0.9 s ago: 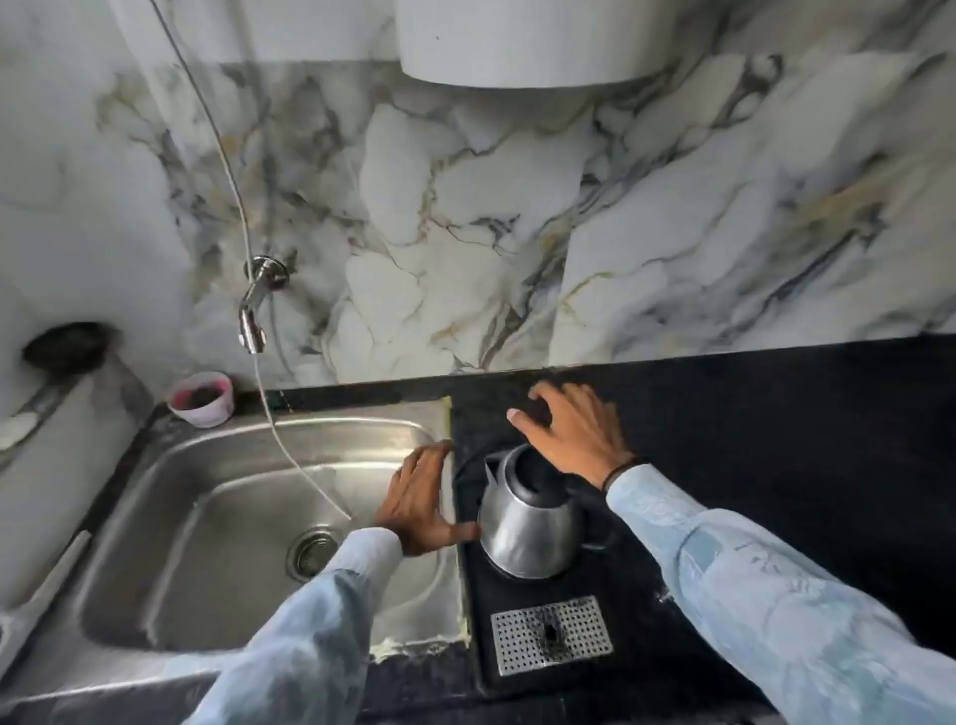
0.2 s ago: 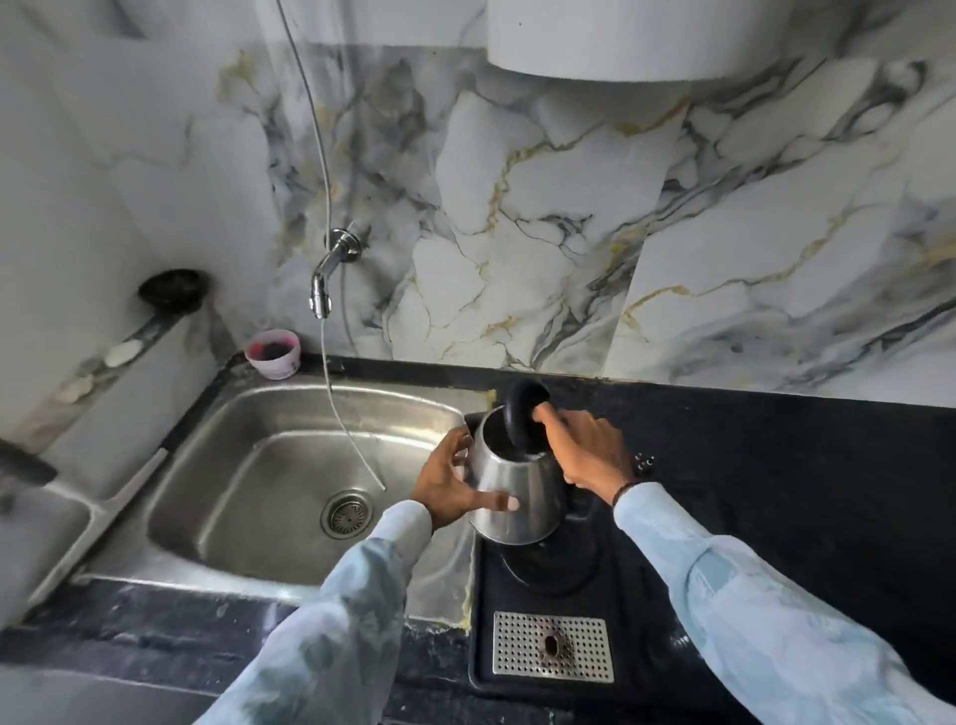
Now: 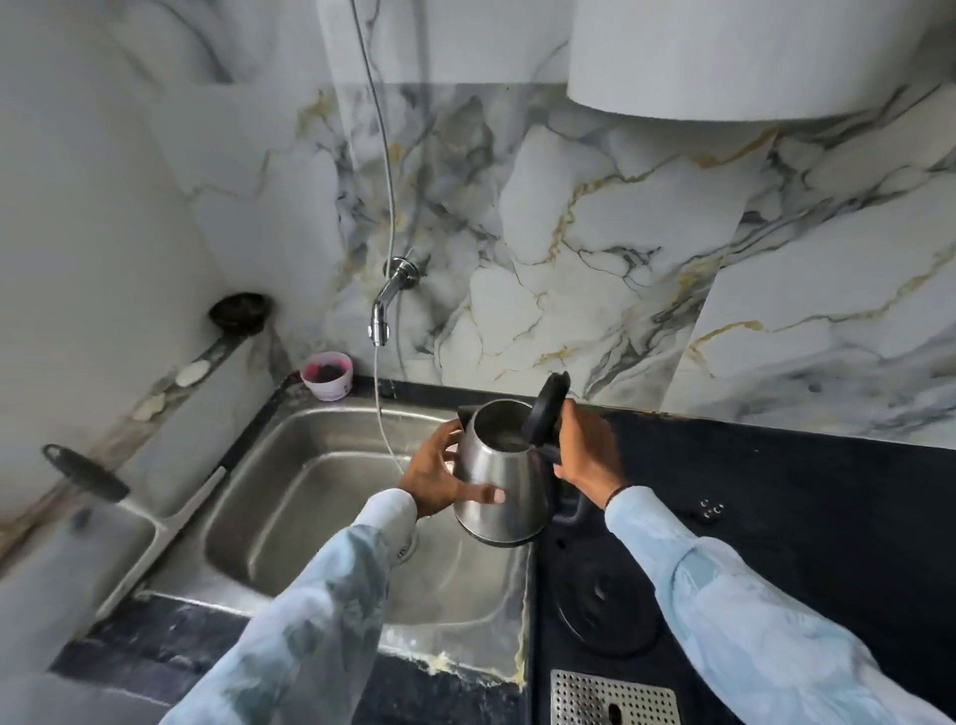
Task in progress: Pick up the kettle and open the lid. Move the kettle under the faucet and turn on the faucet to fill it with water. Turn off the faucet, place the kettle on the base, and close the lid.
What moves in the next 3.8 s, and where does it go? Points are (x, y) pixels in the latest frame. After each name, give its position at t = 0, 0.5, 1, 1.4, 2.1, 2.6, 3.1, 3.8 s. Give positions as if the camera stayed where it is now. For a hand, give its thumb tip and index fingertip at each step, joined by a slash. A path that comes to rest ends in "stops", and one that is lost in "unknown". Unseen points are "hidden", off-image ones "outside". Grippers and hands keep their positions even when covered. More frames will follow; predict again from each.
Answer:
stainless steel kettle with black lid: (503, 475) (322, 405) (290, 368) (294, 361) (257, 358) (285, 359) (401, 416) (538, 505)
chrome faucet handle: (378, 326) (270, 285) (292, 295) (292, 295) (206, 267) (150, 232) stops
left hand: (501, 501)/(477, 428) (311, 303)/(280, 309) (279, 314)/(261, 305) (295, 379)/(269, 356) (261, 305)/(249, 310) (271, 320)/(269, 328) (378, 376)/(374, 384) (521, 468)/(500, 467)

